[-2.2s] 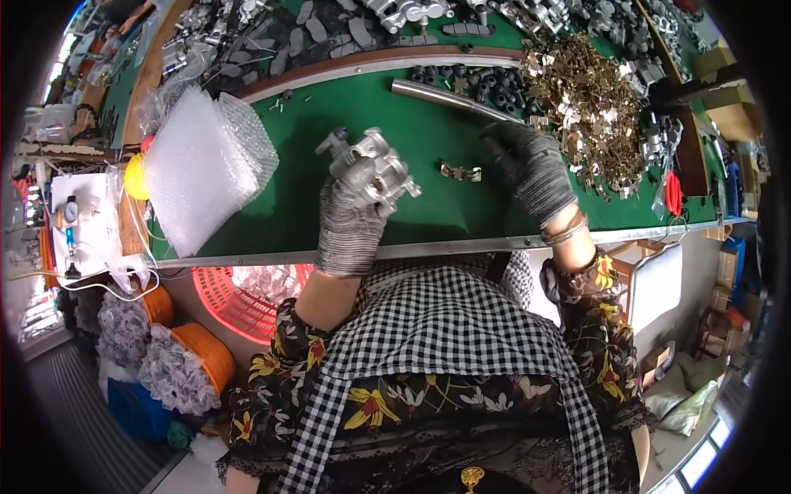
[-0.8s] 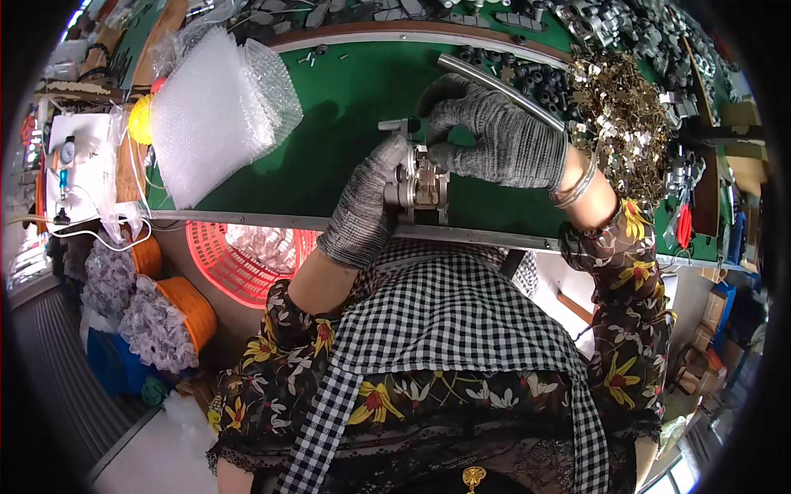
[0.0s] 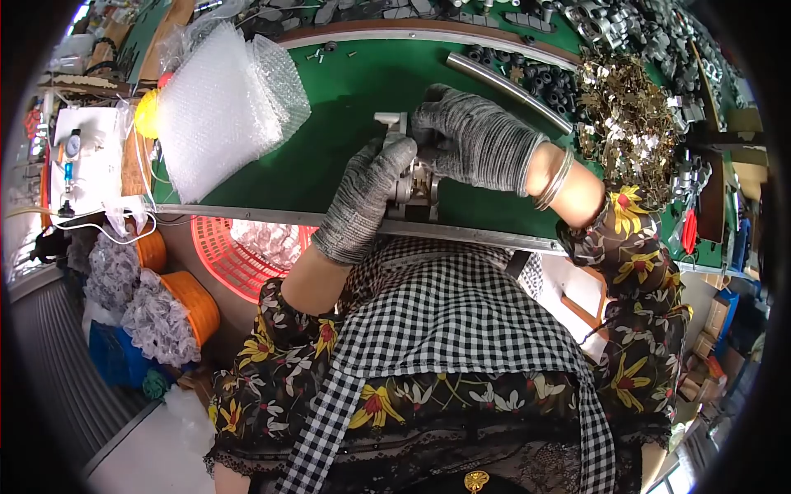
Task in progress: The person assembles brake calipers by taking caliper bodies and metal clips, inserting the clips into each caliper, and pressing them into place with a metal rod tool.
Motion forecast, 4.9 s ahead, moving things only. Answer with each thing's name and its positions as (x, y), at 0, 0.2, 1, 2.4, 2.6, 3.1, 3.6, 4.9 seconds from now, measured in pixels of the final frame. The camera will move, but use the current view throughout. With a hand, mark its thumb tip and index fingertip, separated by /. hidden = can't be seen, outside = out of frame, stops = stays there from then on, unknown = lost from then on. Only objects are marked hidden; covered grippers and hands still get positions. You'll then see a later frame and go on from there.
silver brake caliper body: (414, 179) (415, 177) (383, 177) (351, 235) (348, 237) (344, 239) (344, 242) outside
steel rod tool: (510, 90) (510, 90) (483, 69) hidden hidden hidden hidden (532, 131)
brass spring clip: (421, 180) (422, 178) (391, 183) hidden hidden hidden hidden hidden
left hand: (403, 142)/(422, 150) (403, 142)/(418, 149) (370, 154)/(378, 151) (389, 242)/(330, 209) (388, 239)/(328, 206) (385, 239)/(326, 208) (385, 239)/(332, 204) outside
right hand: (428, 157)/(423, 137) (426, 156)/(420, 131) (460, 93)/(471, 65) (347, 212)/(300, 211) (310, 206)/(275, 193) (304, 195)/(314, 230) (334, 236)/(311, 226) (567, 72)/(561, 89)

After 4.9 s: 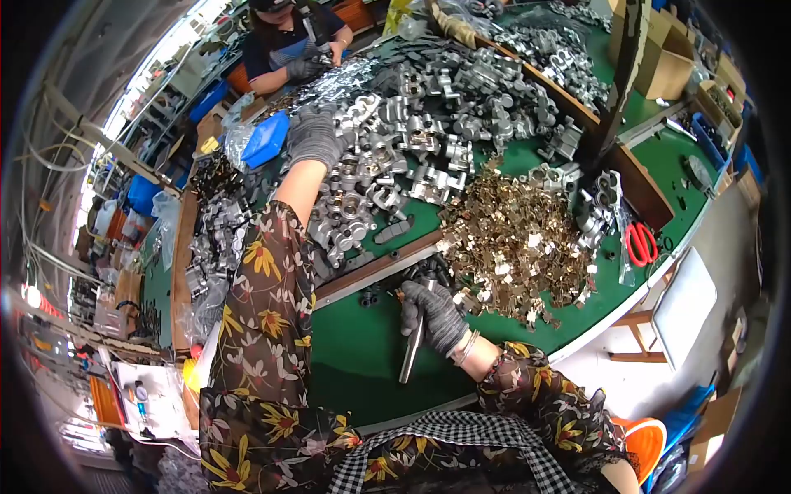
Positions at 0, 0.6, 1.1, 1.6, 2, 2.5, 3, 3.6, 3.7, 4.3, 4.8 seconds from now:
steel rod tool: (414, 336) (421, 332) (423, 333) (422, 354) (518, 380) (529, 360) (536, 346) (460, 335) (457, 341) (364, 375) (346, 403)
silver brake caliper body: hidden hidden (506, 104) (412, 209) (330, 365) (371, 387) (379, 377) (355, 387) (352, 388) (363, 404) (347, 428)
brass spring clip: hidden hidden hidden hidden hidden hidden hidden (458, 358) (449, 364) (364, 404) (352, 426)
left hand: (351, 139)/(329, 108) (483, 138)/(466, 125) (508, 137)/(505, 109) (399, 195)/(419, 175) (347, 366)/(345, 335) (343, 385)/(371, 365) (354, 373)/(367, 356) (333, 376)/(355, 371) (332, 377)/(355, 370) (353, 391)/(372, 388) (324, 414)/(347, 406)
right hand: (408, 284)/(412, 299) (409, 284)/(415, 306) (407, 289)/(411, 303) (411, 290)/(412, 304) (562, 258)/(544, 283) (556, 326)/(564, 312) (523, 348)/(529, 340) (454, 344)/(456, 328) (451, 349)/(450, 331) (363, 392)/(362, 375) (354, 408)/(349, 400)

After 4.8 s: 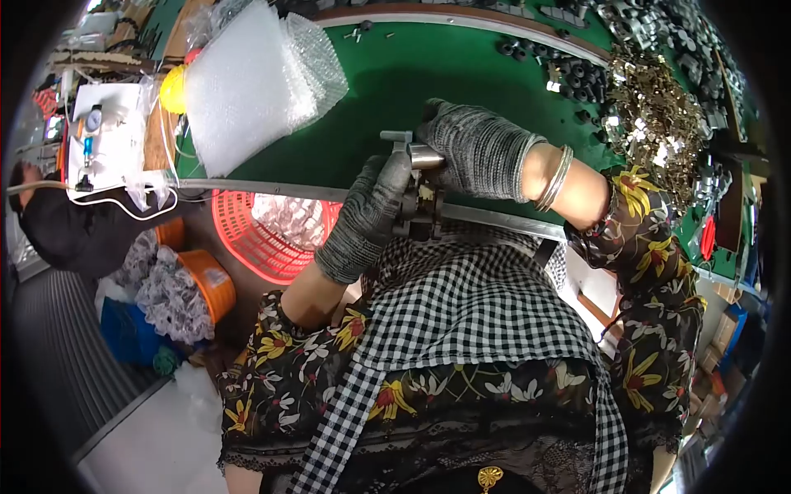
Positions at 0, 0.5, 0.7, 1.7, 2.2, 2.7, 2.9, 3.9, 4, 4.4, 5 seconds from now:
steel rod tool: (426, 156) (372, 177) (367, 176) (380, 164) (381, 172) (381, 174) (394, 176) hidden hidden hidden (568, 165)
silver brake caliper body: (417, 195) (372, 210) (365, 209) (392, 214) (392, 219) (395, 218) (396, 221) (401, 210) (406, 210) (400, 204) (421, 192)
brass spring clip: (426, 194) hidden hidden (401, 206) (403, 212) (404, 213) (406, 217) (412, 208) (416, 208) (410, 201) (433, 186)
left hand: (399, 154)/(425, 161) (369, 203)/(368, 192) (359, 201)/(364, 199) (365, 201)/(381, 197) (356, 206)/(384, 192) (363, 208)/(381, 202) (362, 207)/(387, 204) (398, 211)/(408, 193) (406, 215)/(409, 194) (401, 204)/(392, 184) (391, 173)/(420, 154)
right hand: (439, 167)/(433, 152) (394, 190)/(367, 164) (382, 191)/(355, 163) (394, 183)/(390, 171) (393, 187)/(389, 173) (395, 194)/(391, 176) (396, 181)/(389, 161) (366, 192)/(341, 183) (360, 203)/(340, 197) (393, 190)/(377, 204) (653, 85)/(599, 118)

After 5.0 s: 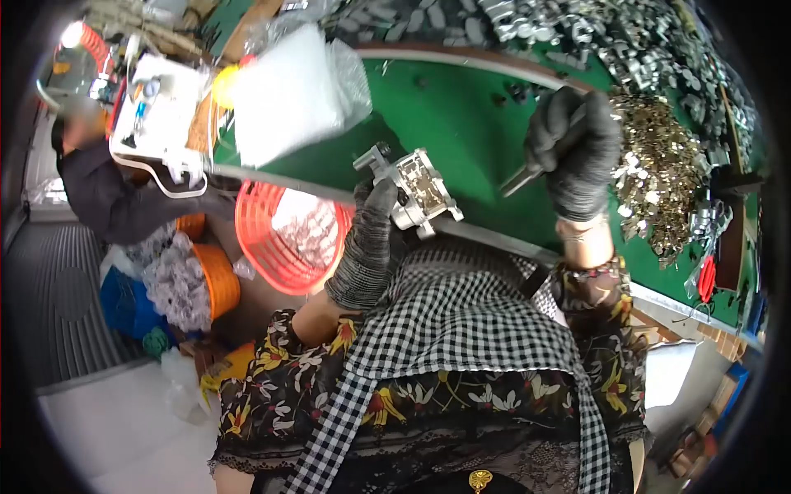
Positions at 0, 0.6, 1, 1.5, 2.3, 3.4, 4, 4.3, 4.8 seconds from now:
steel rod tool: (534, 168) (543, 157) (559, 154) (556, 157) (556, 161) (581, 153) (651, 221) (621, 182) (653, 226)
silver brake caliper body: (414, 190) outside outside hidden hidden hidden hidden hidden hidden
silver brake caliper body: hidden hidden hidden hidden (668, 29) outside (466, 169) stops
left hand: (389, 167)/(419, 162) outside outside (684, 86)/(686, 74) (673, 49)/(668, 43) unknown
right hand: (606, 91)/(564, 130) (568, 100)/(561, 115) (571, 96)/(563, 121) (566, 101)/(559, 117) (567, 97)/(562, 118) (599, 98)/(583, 124) (638, 217)/(643, 210) (611, 189)/(619, 181) (627, 169)/(632, 169)

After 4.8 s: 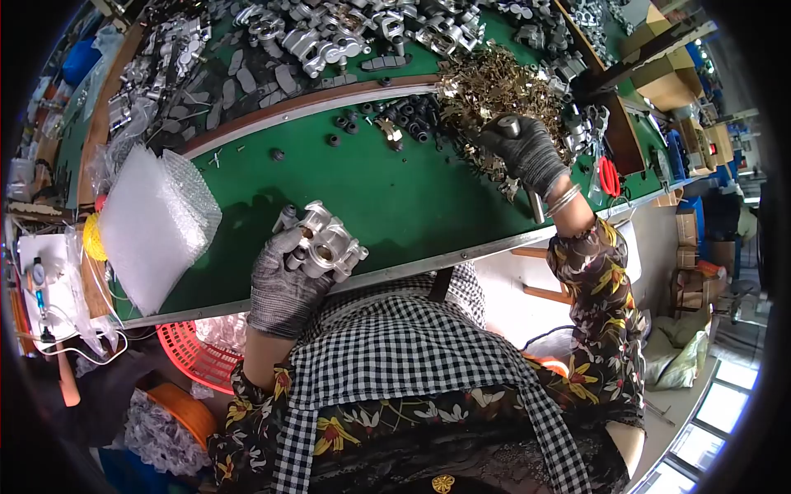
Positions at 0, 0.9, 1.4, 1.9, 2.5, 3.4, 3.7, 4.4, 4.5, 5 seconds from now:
steel rod tool: (526, 179) (506, 169) (523, 172) (538, 184) (548, 186) (537, 147) (538, 155) (542, 153) (545, 156) (559, 163)
silver brake caliper body: (324, 242) (321, 176) (317, 149) stops
tangled brass spring clips: (476, 146) (444, 119) (478, 110) (510, 115) (510, 103) (498, 91) (507, 90) (517, 108) (519, 110) (519, 120)
left hand: (295, 233)/(307, 217) (364, 161)/(324, 135) (459, 89)/(459, 83) (468, 70)/(481, 62) (463, 64)/(488, 59) (499, 111)/(490, 82) (495, 119)/(499, 76) (512, 120)/(506, 108) (509, 111)/(507, 116) (514, 111)/(512, 113)
right hand: (476, 142)/(482, 138) (463, 122)/(461, 124) (498, 111)/(493, 114) (545, 107)/(533, 116) (562, 107)/(551, 126) (511, 104)/(511, 111) (522, 108)/(516, 114) (508, 129)/(512, 117) (508, 134)/(513, 122) (533, 133)/(533, 128)

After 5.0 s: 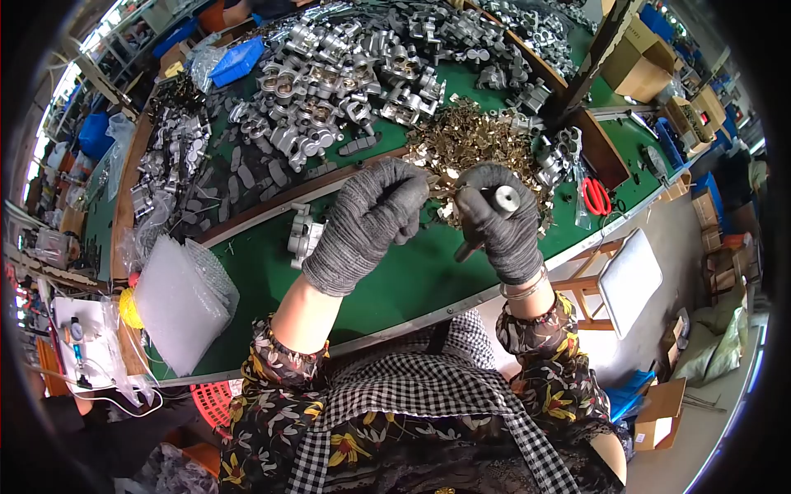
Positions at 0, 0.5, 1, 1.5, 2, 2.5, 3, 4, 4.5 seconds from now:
steel rod tool: (493, 215) (491, 227) (498, 238) (495, 225) (496, 225) (482, 239) (466, 273) (481, 225) (498, 243)
tangled brass spring clips: (441, 190) (441, 192) (452, 196) (446, 190) (440, 185) (435, 191) (436, 190) (438, 187) (468, 187)
left hand: (424, 189)/(430, 188) (419, 190)/(422, 194) (426, 203)/(428, 190) (420, 189)/(431, 204) (412, 191)/(417, 206) (417, 199)/(417, 210) (424, 192)/(429, 202) (425, 186)/(428, 192) (427, 197)/(412, 171)
right hand: (460, 197)/(464, 190) (463, 202)/(465, 200) (464, 216)/(471, 212) (468, 194)/(468, 195) (462, 178)/(461, 188) (454, 179)/(453, 197) (458, 183)/(458, 200) (446, 202)/(449, 188) (489, 190)/(480, 177)

